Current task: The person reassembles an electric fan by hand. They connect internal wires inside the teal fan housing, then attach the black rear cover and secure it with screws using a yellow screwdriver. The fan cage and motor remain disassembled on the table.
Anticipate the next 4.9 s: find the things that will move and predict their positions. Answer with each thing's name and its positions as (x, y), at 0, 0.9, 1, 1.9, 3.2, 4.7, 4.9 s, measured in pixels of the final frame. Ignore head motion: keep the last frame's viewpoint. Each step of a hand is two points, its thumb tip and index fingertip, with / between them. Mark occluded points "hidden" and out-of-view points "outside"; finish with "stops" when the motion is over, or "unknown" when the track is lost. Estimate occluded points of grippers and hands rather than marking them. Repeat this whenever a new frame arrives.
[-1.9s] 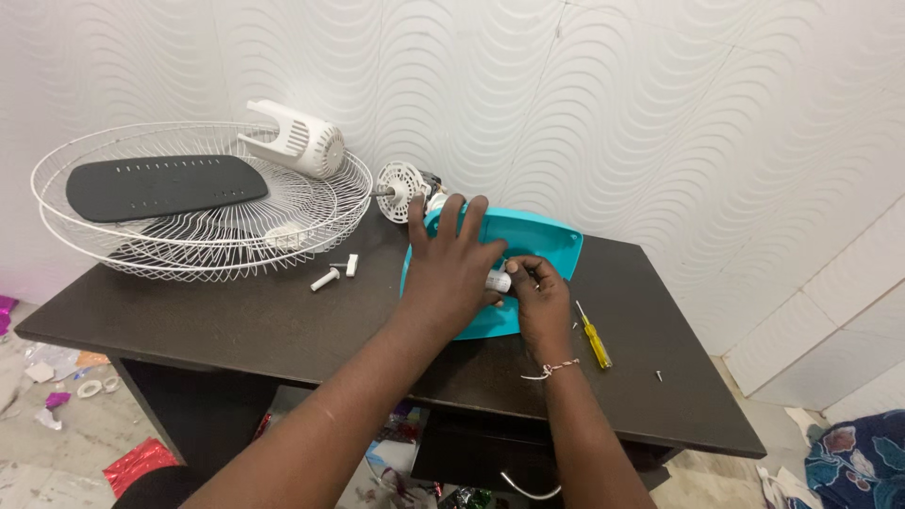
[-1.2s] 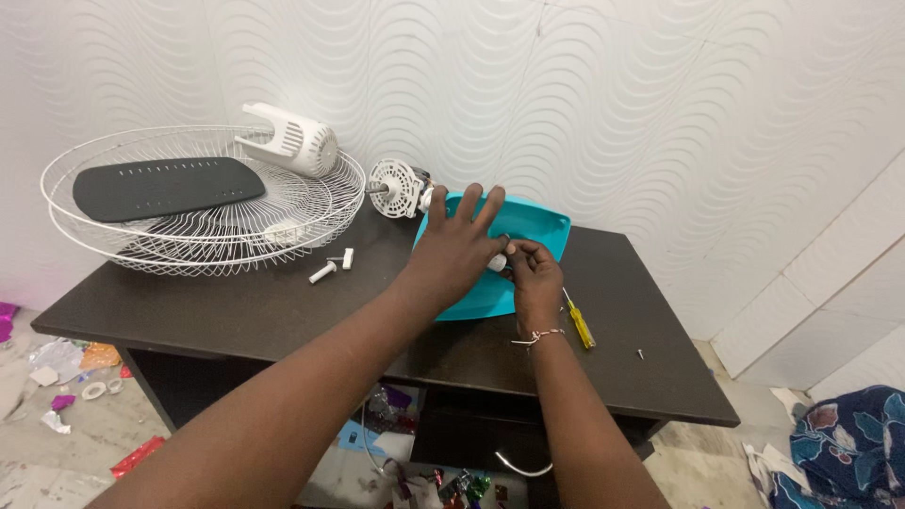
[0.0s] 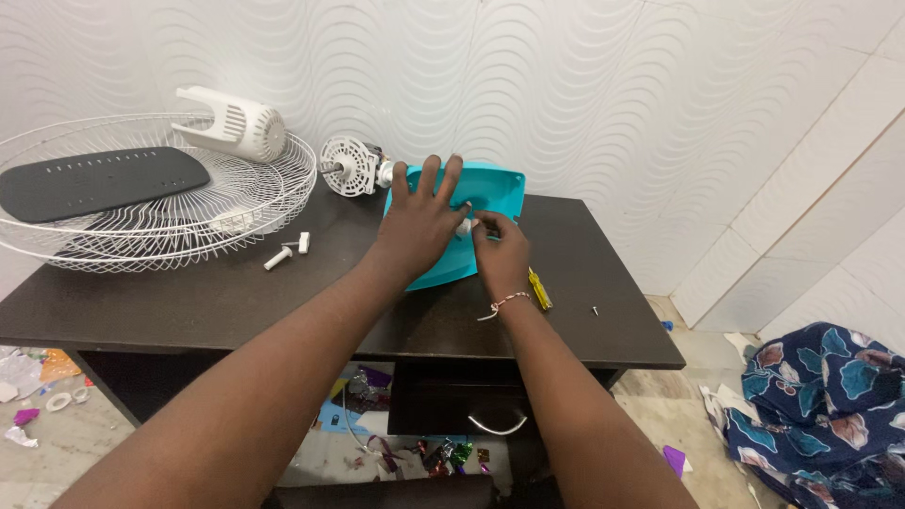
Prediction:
yellow screwdriver: (537, 287) (536, 269) (544, 248) (499, 252) (507, 238) stops
left hand: (458, 217)/(462, 204) (454, 216)/(461, 203) (457, 216)/(463, 203) (451, 219)/(458, 205) (452, 224)/(443, 219) stops
right hand: (474, 219)/(478, 211) (535, 275)/(548, 268) (546, 258)/(555, 251) (492, 254)/(500, 244) (506, 228)/(510, 234) (503, 231)/(500, 248) (494, 236)/(516, 237)

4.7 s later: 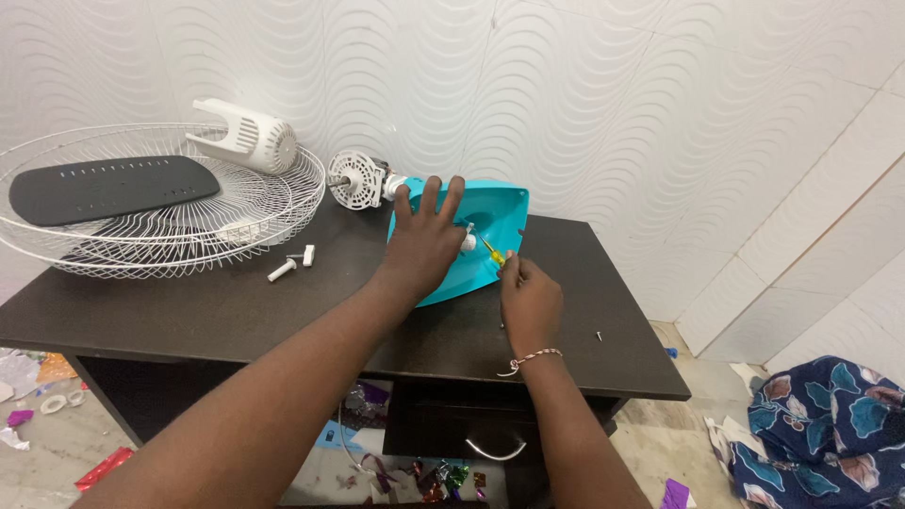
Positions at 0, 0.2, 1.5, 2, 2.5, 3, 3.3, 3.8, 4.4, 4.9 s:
left hand: (451, 244)/(445, 240) (454, 243)/(446, 238) (454, 247)/(449, 239) (454, 249)/(447, 240) (455, 248)/(448, 241) (456, 249)/(449, 240) (456, 250)/(450, 240) (471, 251)/(459, 221) (440, 194)/(449, 192) (444, 185)/(448, 189)
right hand: (508, 253)/(504, 270) (498, 258)/(521, 260) (492, 263)/(508, 262) (498, 241)/(507, 251) (499, 247)/(507, 261) (495, 251)/(505, 250) (497, 242)/(506, 255) (495, 244)/(507, 242) (499, 244)/(497, 258) (494, 239)/(500, 239)

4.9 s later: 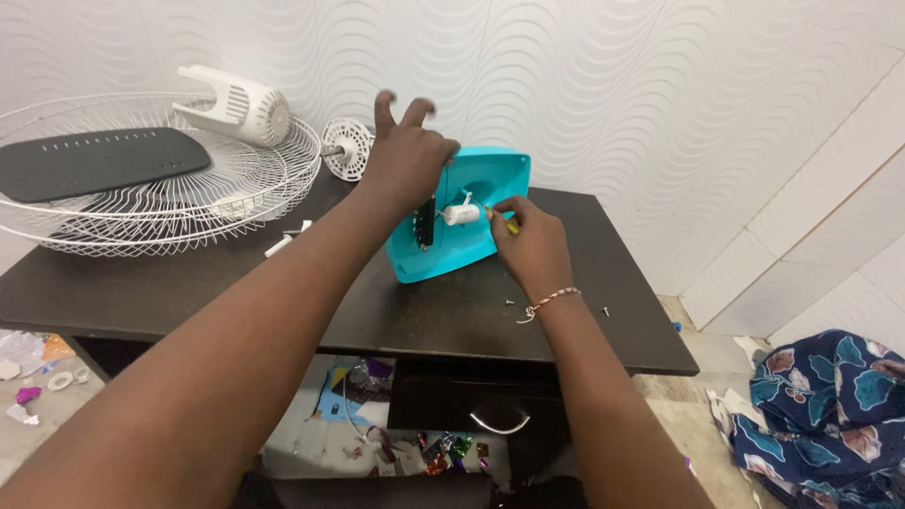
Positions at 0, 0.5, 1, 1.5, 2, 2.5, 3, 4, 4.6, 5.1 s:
teal fan housing: (458, 212) (453, 216) (455, 213) (458, 206) (459, 203) (458, 202) (460, 202) (461, 200) (468, 190) (460, 198)
yellow screwdriver: (503, 221) (497, 221) (507, 222) (554, 264) stops
left hand: (440, 160)/(444, 164) (440, 163)/(447, 166) (434, 163)/(446, 156) (428, 167)/(425, 150) (411, 226)/(392, 172) (408, 227)/(414, 202) (414, 230)/(416, 208) (413, 221)/(416, 188) (425, 194)/(422, 182) (412, 205)/(404, 195)
right hand: (493, 217)/(499, 216) (491, 215)/(493, 222) (507, 219)/(512, 222) (552, 269)/(562, 265) (552, 273)/(566, 268) (551, 271)/(563, 264) (551, 268)/(559, 267) stops

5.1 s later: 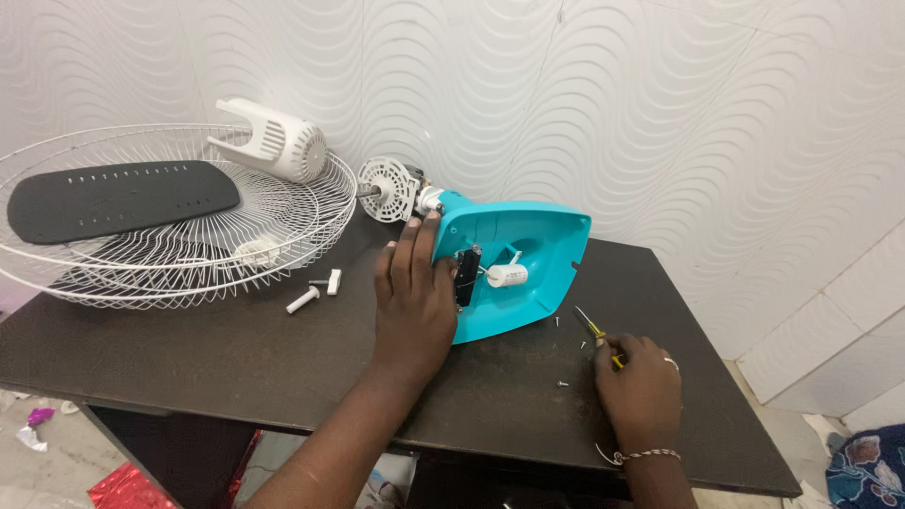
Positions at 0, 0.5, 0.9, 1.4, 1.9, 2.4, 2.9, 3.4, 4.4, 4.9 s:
teal fan housing: (509, 270) (502, 269) (503, 269) (503, 267) (503, 270) (501, 270) (498, 269) (496, 267) (494, 263) (490, 261)
yellow screwdriver: (604, 341) (608, 340) (608, 338) (606, 337) (609, 339) (609, 337) (608, 337) (607, 334) (591, 321) (609, 340)
left hand: (452, 274)/(445, 262) (446, 278)/(433, 269) (444, 285)/(436, 271) (446, 297)/(454, 271) (447, 294)/(456, 275) (452, 298)/(450, 272) (452, 294)/(436, 269) (461, 298)/(442, 272) (468, 305)/(429, 262) (468, 307)/(439, 263)
right hand: (602, 345)/(610, 348) (605, 343)/(612, 344) (605, 343)/(613, 344) (603, 344)/(613, 346) (607, 346)/(616, 346) (606, 344)/(615, 347) (604, 343)/(614, 344) (603, 344)/(612, 345) (559, 311)/(568, 297) (470, 279)/(476, 265)

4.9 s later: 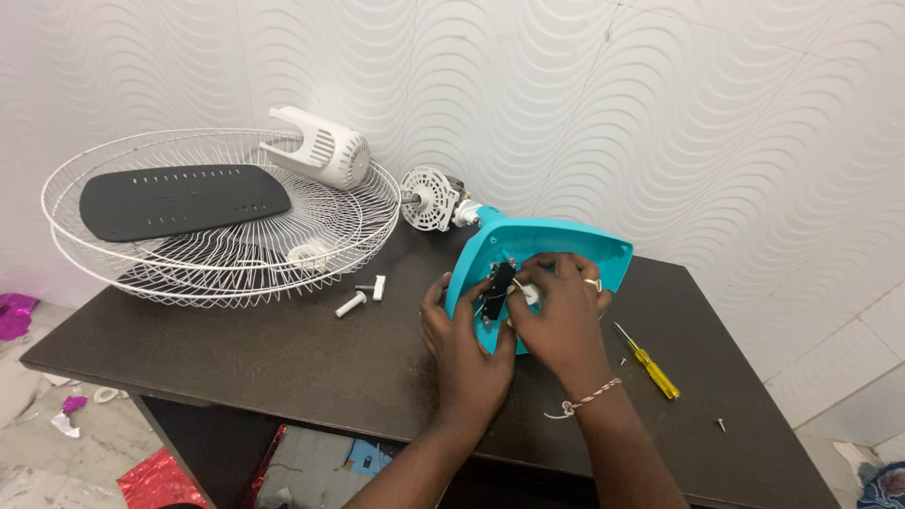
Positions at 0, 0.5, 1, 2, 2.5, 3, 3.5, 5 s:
left hand: (511, 326)/(484, 282) (513, 332)/(481, 280) (501, 321)/(482, 284) (512, 317)/(501, 319) (500, 313)/(491, 316) (487, 304)/(478, 315) (486, 307)/(458, 280) (503, 307)/(497, 303)
right hand: (513, 299)/(518, 285) (520, 280)/(523, 277) (521, 294)/(530, 289) (515, 312)/(523, 302) (508, 318)/(515, 313) (501, 323)/(509, 316) (501, 312)/(509, 306) (505, 300)/(509, 294)

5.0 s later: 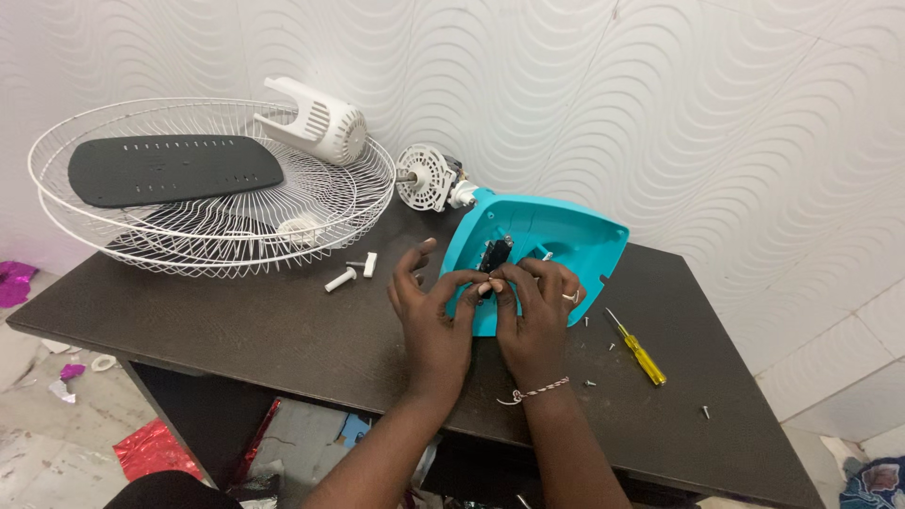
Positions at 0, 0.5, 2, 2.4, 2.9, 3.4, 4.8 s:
left hand: (488, 288)/(483, 284) (474, 281)/(465, 282) (481, 296)/(483, 273) (481, 296)/(483, 272) (484, 302)/(485, 264) stops
right hand: (492, 282)/(495, 275) (484, 291)/(494, 282) (495, 275)/(506, 274) (493, 275)/(507, 274) (498, 269)/(510, 271) (499, 270)/(509, 269) (498, 270)/(510, 260)

